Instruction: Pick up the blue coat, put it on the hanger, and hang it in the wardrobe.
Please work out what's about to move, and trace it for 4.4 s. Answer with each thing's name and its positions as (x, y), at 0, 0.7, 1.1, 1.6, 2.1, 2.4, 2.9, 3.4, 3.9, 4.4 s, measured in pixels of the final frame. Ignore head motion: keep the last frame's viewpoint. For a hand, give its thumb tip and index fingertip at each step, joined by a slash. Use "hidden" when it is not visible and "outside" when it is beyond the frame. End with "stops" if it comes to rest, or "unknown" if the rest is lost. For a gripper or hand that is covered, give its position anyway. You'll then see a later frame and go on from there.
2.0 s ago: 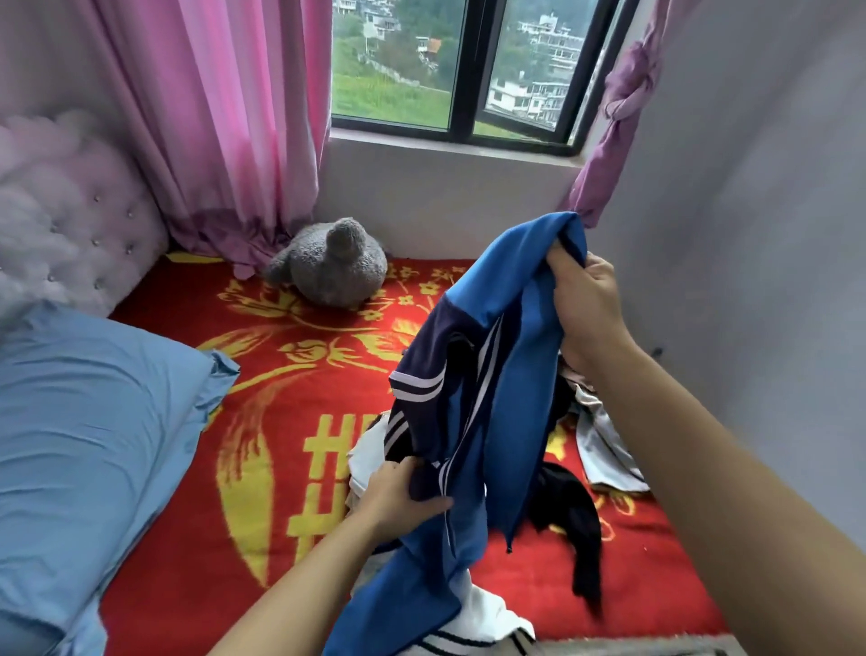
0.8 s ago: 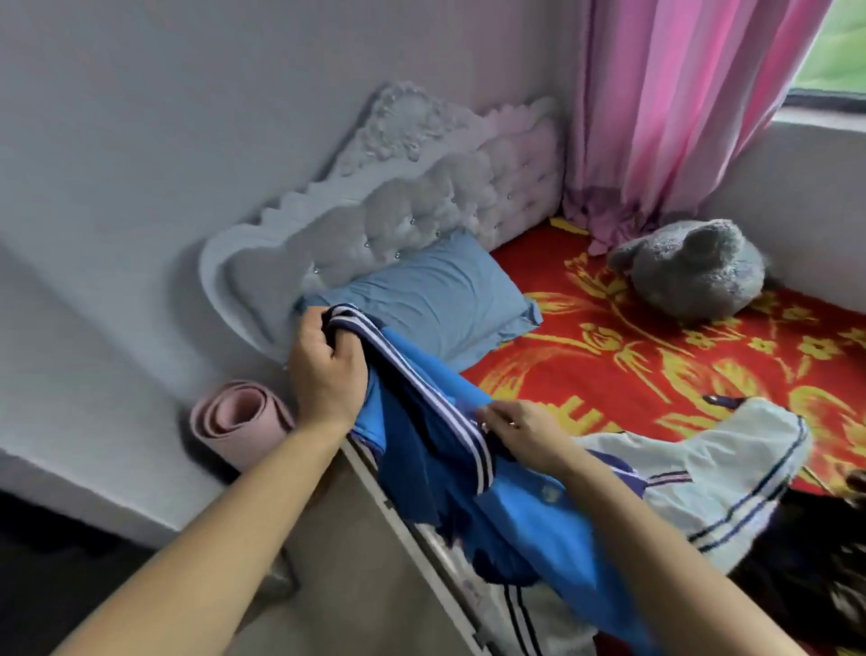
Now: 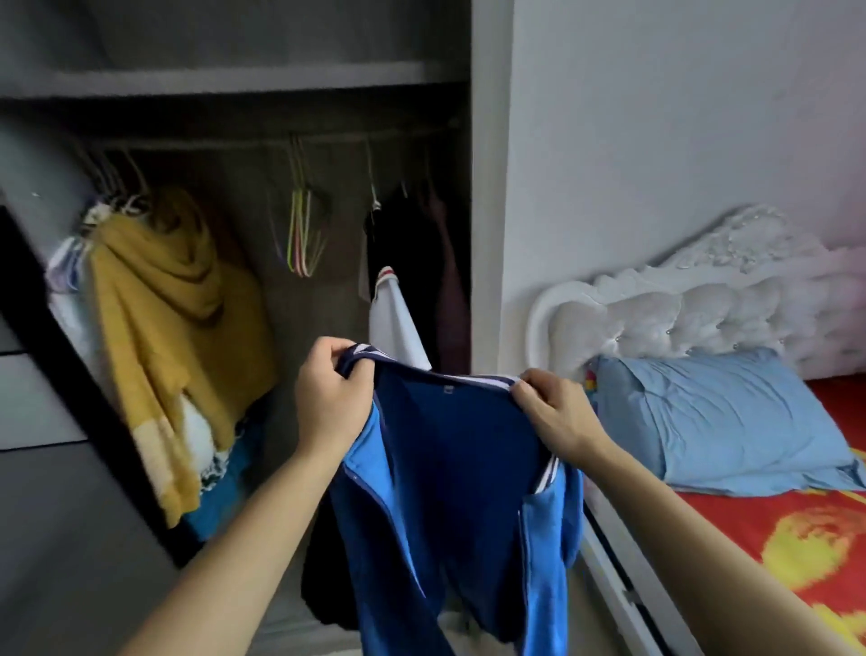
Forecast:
blue jacket with navy striped sleeves: (453, 500) (197, 396) (183, 364) (167, 393) (197, 450) (250, 456) (261, 437) (241, 437) (219, 441) (207, 405)
pale pink hanger: (311, 230) (311, 230) (312, 198) (341, 278) (319, 425) (313, 419) (313, 434) (296, 421) (296, 397) (308, 375)
left hand: (363, 356)/(362, 349) (179, 303)/(176, 285) (187, 286)/(177, 268) (208, 309)/(204, 295) (251, 345)/(250, 331) (265, 333)/(272, 335) (282, 330)/(270, 330) (272, 319)/(279, 318) (253, 341)/(257, 329) (253, 297)/(230, 323)
right hand: (516, 384)/(525, 408) (306, 233)/(315, 242) (302, 221)/(305, 240) (290, 325)/(301, 335) (317, 406)/(309, 414) (307, 398)/(300, 406) (309, 410)/(291, 420) (283, 395)/(287, 401) (283, 350)/(272, 368) (282, 344)/(287, 355)

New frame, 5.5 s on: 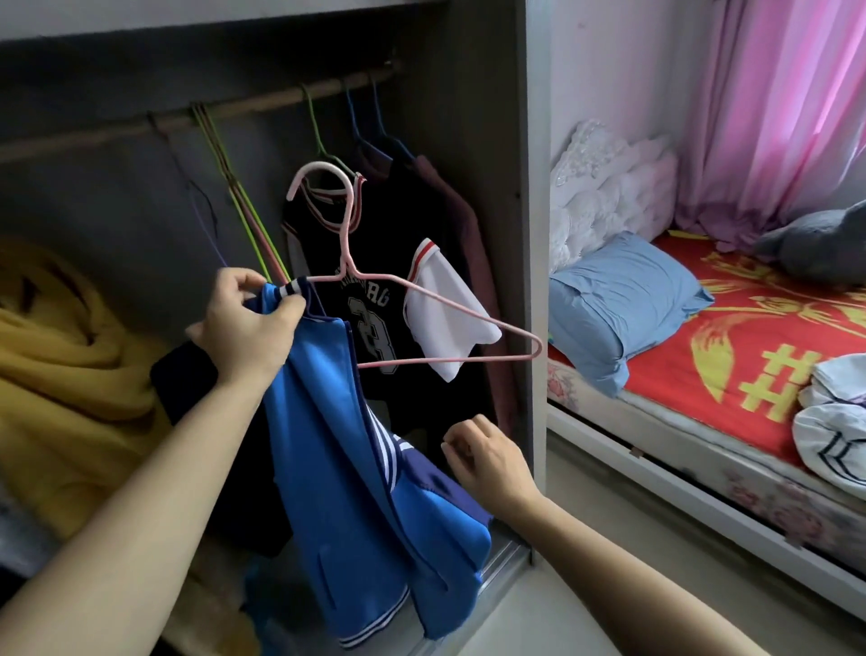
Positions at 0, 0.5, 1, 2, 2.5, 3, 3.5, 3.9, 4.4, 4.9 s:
blue jacket with navy striped sleeves: (345, 467) (345, 431) (357, 458) (378, 463) (425, 472) (426, 493) (405, 476) (415, 459) (413, 458) (417, 446)
pale pink hanger: (359, 300) (389, 264) (381, 264) (348, 336) (404, 372) (389, 340) (369, 337) (358, 285) (361, 266) (364, 257)
left hand: (296, 293)/(267, 288) (321, 264)/(308, 254) (312, 274)/(305, 259) (265, 334)/(267, 329) (335, 376)/(338, 362) (342, 361)/(335, 349) (314, 346)/(307, 341) (287, 335)/(280, 319) (295, 274)/(293, 275) (302, 285)/(302, 288)
right hand: (447, 446)/(452, 439) (388, 450)/(420, 439) (417, 479)/(401, 479) (521, 319)/(519, 334) (478, 211)/(475, 233) (432, 326)/(438, 331) (442, 335)/(455, 326) (446, 271)/(476, 288) (413, 250)/(436, 252) (417, 240)/(431, 246)

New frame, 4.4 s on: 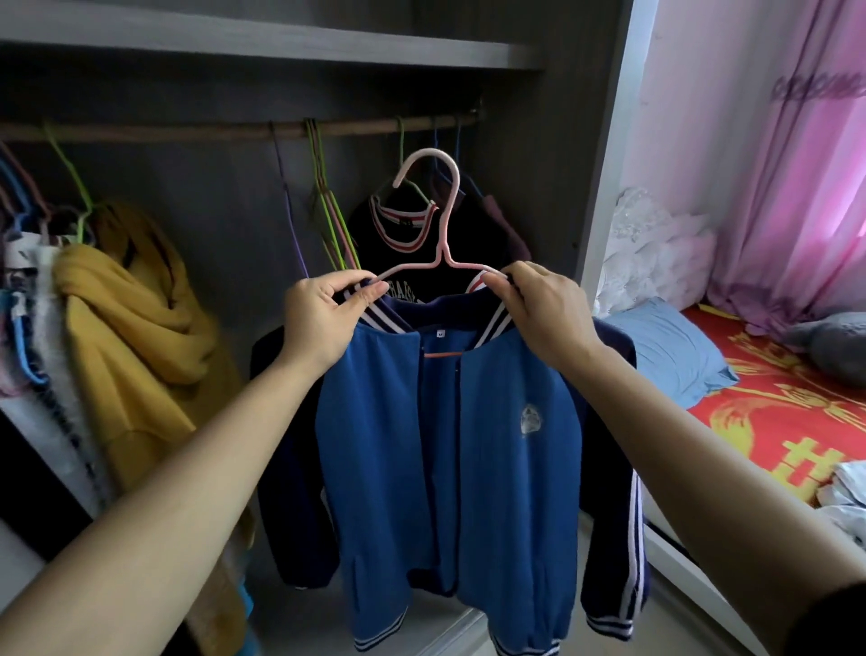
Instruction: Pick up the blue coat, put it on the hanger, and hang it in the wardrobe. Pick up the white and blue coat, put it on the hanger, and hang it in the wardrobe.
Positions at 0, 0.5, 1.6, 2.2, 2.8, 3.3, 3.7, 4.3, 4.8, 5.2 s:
blue jacket with navy striped sleeves: (447, 467) (447, 459) (459, 343) (405, 337) (417, 350) stops
pale pink hanger: (444, 281) (443, 276) (428, 181) (381, 188) stops
left hand: (385, 278)/(382, 279) (384, 289)/(380, 292) (395, 188)/(390, 176) (344, 166)/(328, 123) (343, 149)/(326, 120) (692, 269)/(669, 226) outside outside outside outside
right hand: (489, 276)/(503, 282) (494, 268)/(501, 276) (449, 159)/(470, 182) (392, 186)/(405, 198) (463, 196)/(475, 201) (799, 343)/(817, 326) outside outside outside outside

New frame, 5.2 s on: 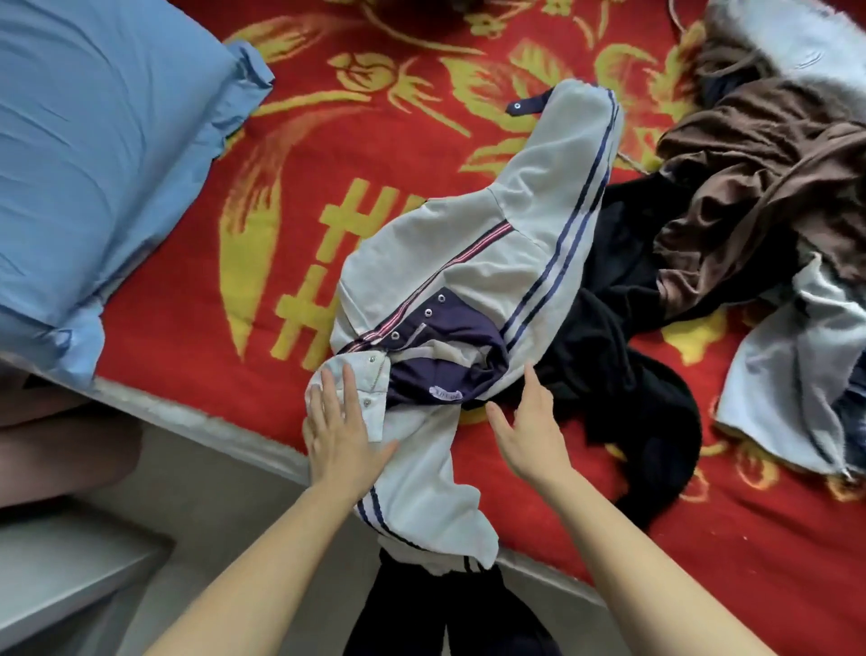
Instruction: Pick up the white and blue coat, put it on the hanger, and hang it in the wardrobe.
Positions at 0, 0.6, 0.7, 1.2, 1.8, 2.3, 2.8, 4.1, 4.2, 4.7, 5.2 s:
white and navy jacket: (440, 338) (393, 351) (357, 331) outside hidden hidden hidden hidden hidden hidden hidden
left hand: (400, 438)/(341, 366) (264, 343)/(255, 365) (182, 291)/(187, 314) unknown
right hand: (489, 402)/(528, 364) (472, 319)/(472, 324) (456, 247)/(451, 247) unknown

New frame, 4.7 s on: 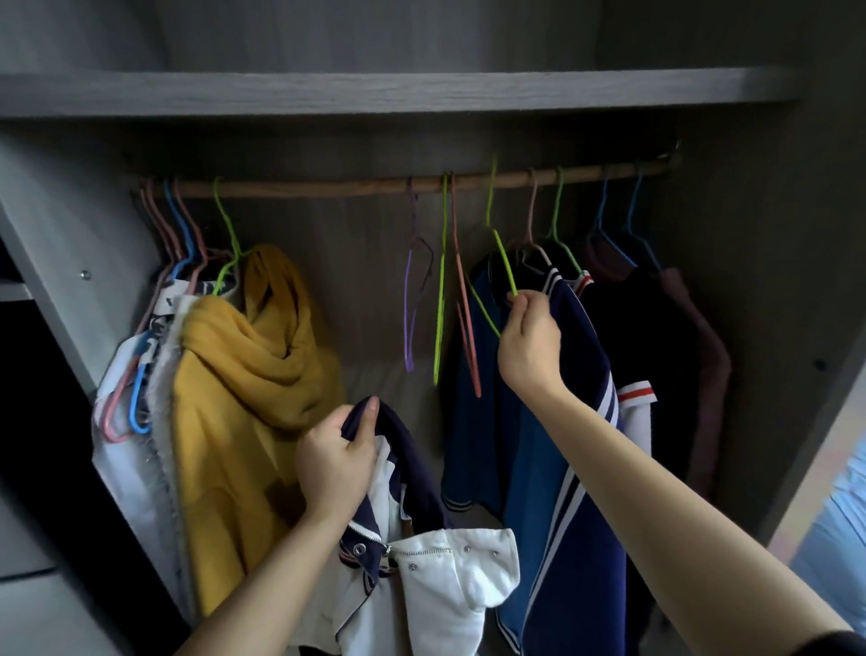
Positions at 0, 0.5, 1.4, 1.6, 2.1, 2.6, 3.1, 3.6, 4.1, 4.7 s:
white and navy jacket: (406, 555) (430, 622) outside outside outside (446, 650) outside (432, 639) (418, 619) (420, 632)
lime green hanger: (498, 271) (557, 511) (567, 568) (577, 575) (500, 543) (491, 530) (490, 556) (449, 497) (458, 459) (431, 440)
left hand: (374, 401)/(359, 446) (395, 440)/(380, 487) (392, 474)/(363, 496) (376, 480)/(343, 502) (410, 473)/(376, 517) (390, 410)/(360, 470) (464, 404)/(424, 444) (354, 397)/(343, 381) (362, 368)/(336, 421) (405, 362)/(383, 433)
right hand: (523, 296)/(513, 296) (551, 445)/(546, 442) (556, 538)/(566, 575) (560, 544)/(569, 580) (502, 480)/(489, 511) (487, 481)/(476, 517) (474, 501)/(459, 535) (462, 433)/(442, 466) (516, 453)/(523, 489) (539, 528)/(541, 518)

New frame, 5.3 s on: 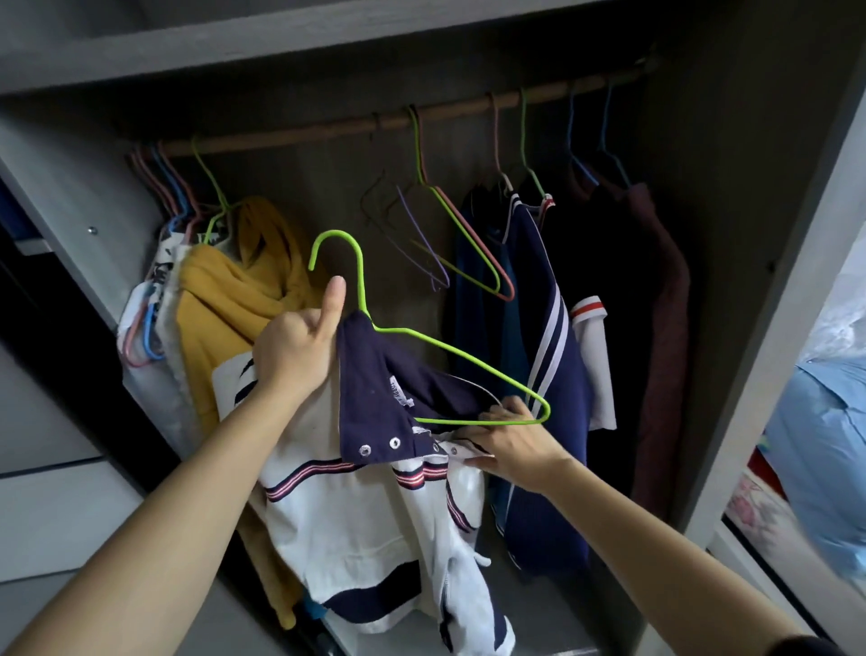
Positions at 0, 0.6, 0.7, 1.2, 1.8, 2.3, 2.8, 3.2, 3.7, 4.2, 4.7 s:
white and navy jacket: (372, 494) (393, 507) (396, 505) (420, 513) (428, 528) (436, 516) (461, 523) (469, 528) (464, 521) (472, 532) (461, 534)
lime green hanger: (386, 354) (380, 370) (387, 375) (403, 381) (427, 412) (417, 410) (434, 400) (439, 407) (440, 399) (436, 425) (427, 424)
left hand: (336, 286)/(323, 351) (366, 346)/(316, 373) (375, 349)/(325, 375) (402, 365)/(340, 386) (408, 409)/(379, 406) (399, 408)/(376, 407) (424, 404)/(399, 403) (409, 412)/(407, 397) (426, 400)/(425, 382) (396, 334)/(421, 362) (405, 320)/(430, 349)
right hand: (469, 465)/(459, 435) (517, 421)/(529, 424) (516, 423)/(518, 405) (493, 372)/(496, 376) (555, 452)/(560, 443) (509, 382)/(523, 394) (480, 358)/(496, 366) (504, 385)/(513, 386) (512, 377)/(529, 390) (516, 382)/(527, 407) (483, 393)/(486, 419)

